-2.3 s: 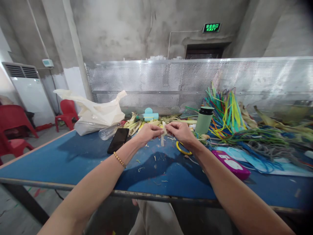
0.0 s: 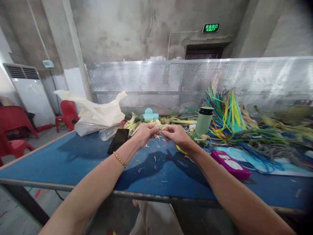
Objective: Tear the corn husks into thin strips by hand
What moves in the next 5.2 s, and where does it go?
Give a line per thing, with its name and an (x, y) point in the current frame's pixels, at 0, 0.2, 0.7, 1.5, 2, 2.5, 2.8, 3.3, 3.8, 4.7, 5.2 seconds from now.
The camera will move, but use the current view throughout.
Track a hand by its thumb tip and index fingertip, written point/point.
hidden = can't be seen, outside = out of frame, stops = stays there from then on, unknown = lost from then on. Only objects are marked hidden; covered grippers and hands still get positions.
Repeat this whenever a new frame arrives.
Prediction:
left hand: (162, 129)/(159, 132) (161, 128)/(158, 132) (161, 127)/(159, 129) (161, 127)/(159, 129) (166, 130)/(162, 133) (164, 129)/(158, 136) (164, 129)/(159, 135) (167, 135)/(165, 135) (162, 131)/(161, 131) (160, 132)/(159, 130) (162, 130)/(160, 135)
right hand: (161, 132)/(165, 136) (162, 132)/(165, 137) (161, 133)/(164, 137) (161, 131)/(164, 134) (164, 130)/(165, 133) (163, 129)/(165, 134) (164, 130)/(166, 134) (163, 130)/(165, 133) (162, 129)/(166, 133) (163, 129)/(166, 133) (164, 126)/(168, 133)

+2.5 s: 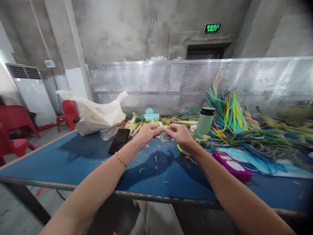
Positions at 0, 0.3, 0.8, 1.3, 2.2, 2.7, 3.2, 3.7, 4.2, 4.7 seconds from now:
left hand: (165, 130)/(159, 136) (165, 129)/(160, 135) (168, 135)/(166, 136) (163, 131)/(162, 132) (161, 132)/(160, 131) (163, 130)/(161, 135) (168, 133)/(166, 134) (166, 135)/(165, 136) (164, 131)/(161, 133) (164, 131)/(161, 133)

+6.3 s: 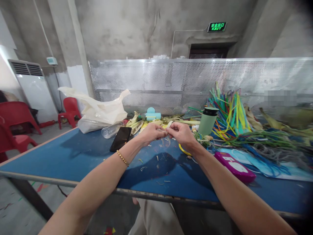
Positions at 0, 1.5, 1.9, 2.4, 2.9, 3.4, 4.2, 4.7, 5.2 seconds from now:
left hand: (170, 134)/(167, 136) (169, 134)/(164, 137) (165, 128)/(162, 131) (165, 128)/(164, 129) (164, 129)/(164, 131) (168, 129)/(166, 133) (167, 127)/(165, 131) (165, 127)/(162, 132) (166, 126)/(162, 131)

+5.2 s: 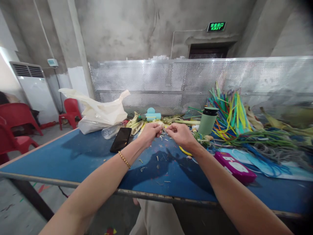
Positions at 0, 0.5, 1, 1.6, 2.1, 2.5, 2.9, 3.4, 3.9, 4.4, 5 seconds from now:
pale corn husk piece: (162, 126) (162, 127) (168, 133) (163, 131) (163, 131) (164, 129) (166, 128) stops
left hand: (165, 126)/(162, 131) (164, 127)/(161, 132) (171, 134)/(166, 139) (165, 129)/(160, 133) (165, 129)/(159, 134) (166, 129)/(162, 133) (165, 130)/(163, 129) (166, 131)/(164, 132) (167, 131)/(164, 131) (167, 130)/(165, 131) (169, 132)/(166, 135)

